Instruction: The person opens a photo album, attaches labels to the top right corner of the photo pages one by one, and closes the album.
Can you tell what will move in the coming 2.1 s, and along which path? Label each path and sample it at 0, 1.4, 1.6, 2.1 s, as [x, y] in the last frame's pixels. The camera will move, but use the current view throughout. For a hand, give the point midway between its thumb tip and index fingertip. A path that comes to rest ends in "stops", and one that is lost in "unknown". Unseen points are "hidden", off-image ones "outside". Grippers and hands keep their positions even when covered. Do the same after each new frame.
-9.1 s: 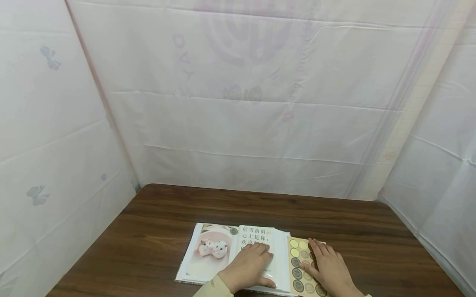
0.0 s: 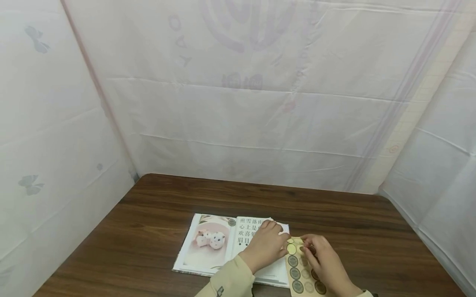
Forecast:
left hand: [283, 246] [260, 268] [260, 268] unknown

